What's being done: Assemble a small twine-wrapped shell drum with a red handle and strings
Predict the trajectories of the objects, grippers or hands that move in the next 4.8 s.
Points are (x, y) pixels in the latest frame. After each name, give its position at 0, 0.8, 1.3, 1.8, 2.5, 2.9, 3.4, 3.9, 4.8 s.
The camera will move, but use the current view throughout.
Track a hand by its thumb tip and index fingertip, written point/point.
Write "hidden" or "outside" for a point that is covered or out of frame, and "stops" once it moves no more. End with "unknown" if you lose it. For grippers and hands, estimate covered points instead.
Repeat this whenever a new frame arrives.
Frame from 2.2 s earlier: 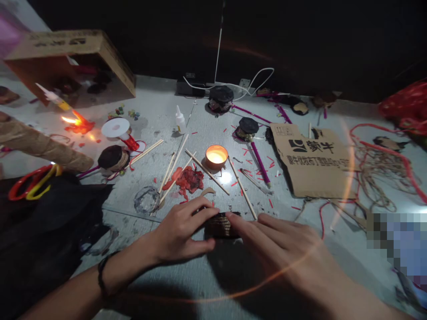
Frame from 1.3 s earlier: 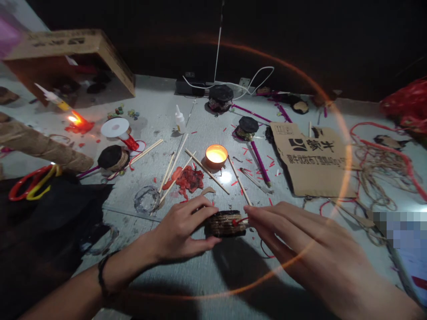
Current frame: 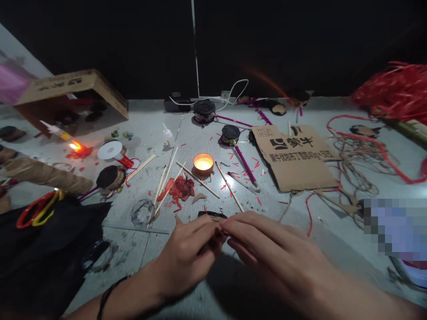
translucent glue stick: (243, 184) (243, 184) (237, 177) (228, 171) (215, 162) stops
red string: (310, 218) (289, 228) (253, 238) (257, 232) (245, 236) stops
left hand: (215, 236)/(225, 240) (207, 226)/(216, 224) (202, 220)/(208, 222) (199, 222)/(207, 222) stops
right hand: (252, 248)/(221, 228) (218, 244)/(211, 204) (246, 182)/(245, 183) unknown

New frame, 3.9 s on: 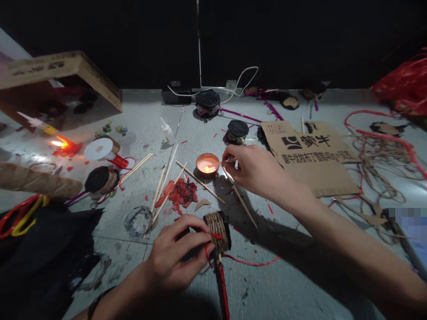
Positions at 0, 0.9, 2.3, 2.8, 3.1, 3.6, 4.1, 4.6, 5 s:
translucent glue stick: (223, 163) (223, 162) (224, 162) (223, 162) (223, 162) (224, 162) (224, 162) (257, 178) (267, 194)
red string: (266, 263) (266, 263) (266, 264) (266, 264) (266, 264) (266, 263) (267, 265) (277, 270) (278, 265)
right hand: (228, 164)/(225, 164) (228, 164)/(225, 164) (229, 164)/(226, 165) (229, 164)/(226, 164) (227, 164)/(226, 165) (227, 163)/(227, 165) (228, 162)/(230, 168) (272, 177)/(279, 191) (281, 191)/(290, 211)

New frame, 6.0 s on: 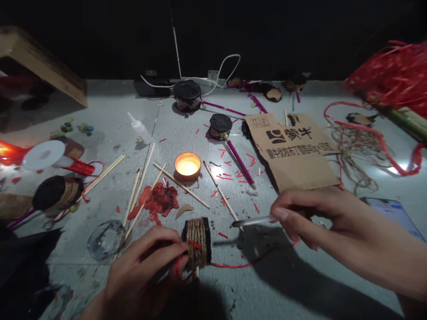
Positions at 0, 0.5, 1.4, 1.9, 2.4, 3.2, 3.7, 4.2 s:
translucent glue stick: (256, 221) (227, 248) (225, 254) (237, 266) (215, 264) (214, 267) (212, 270) (213, 261)
red string: (254, 261) (244, 271) (234, 278) (240, 277) (224, 278) (213, 281) (211, 279) (215, 277)
left hand: (182, 252)/(189, 251) (183, 259)/(192, 258) (183, 259)/(192, 258) (183, 258)/(191, 257) (182, 258)/(191, 258) (184, 277)/(191, 277) (182, 278)/(196, 281) (187, 275)/(202, 277)
right hand: (271, 210)/(270, 222) (243, 243)/(247, 262) (238, 263)/(235, 273) (278, 291)/(259, 297) (257, 304)/(242, 301) (254, 305)/(231, 309) (255, 303)/(231, 319) (250, 298)/(233, 304)

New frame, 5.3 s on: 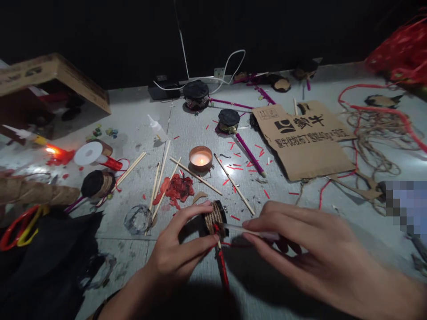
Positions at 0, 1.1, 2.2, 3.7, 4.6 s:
translucent glue stick: (240, 229) (258, 189) stops
wooden stick: (234, 185) (234, 185) (232, 176) (244, 224) (248, 229)
red string: (240, 245) (276, 236) (261, 249) (253, 245) (256, 246)
left hand: (209, 241)/(223, 241) (207, 242)/(222, 239) (206, 242)/(220, 237) (208, 237)/(217, 235) (203, 234)/(214, 234)
right hand: (254, 237)/(245, 240) (228, 279)/(228, 277) (243, 188)/(245, 193) (290, 234)/(259, 225) (314, 267)/(270, 232)

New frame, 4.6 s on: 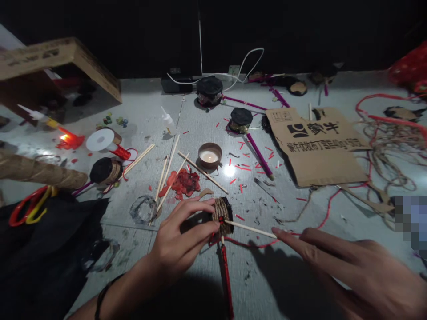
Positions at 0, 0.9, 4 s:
wooden stick: (254, 229) (253, 230) (257, 242)
red string: (264, 245) (267, 247) (272, 248)
right hand: (318, 273)/(276, 234) (324, 281)/(282, 241) (322, 281)/(288, 250)

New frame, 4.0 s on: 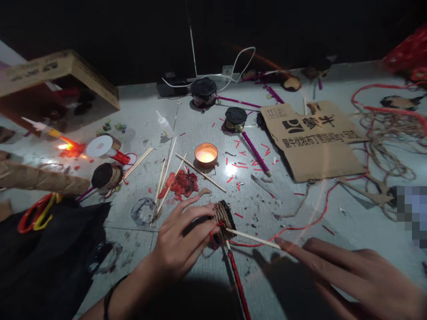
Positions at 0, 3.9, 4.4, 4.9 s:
twine-wrapped drum with red handle: (220, 222) (226, 226) (226, 229) (226, 230)
red string: (267, 243) (275, 236) stops
left hand: (209, 229)/(218, 227) (222, 236)/(226, 231) (224, 238)/(228, 227) (225, 243)/(232, 226)

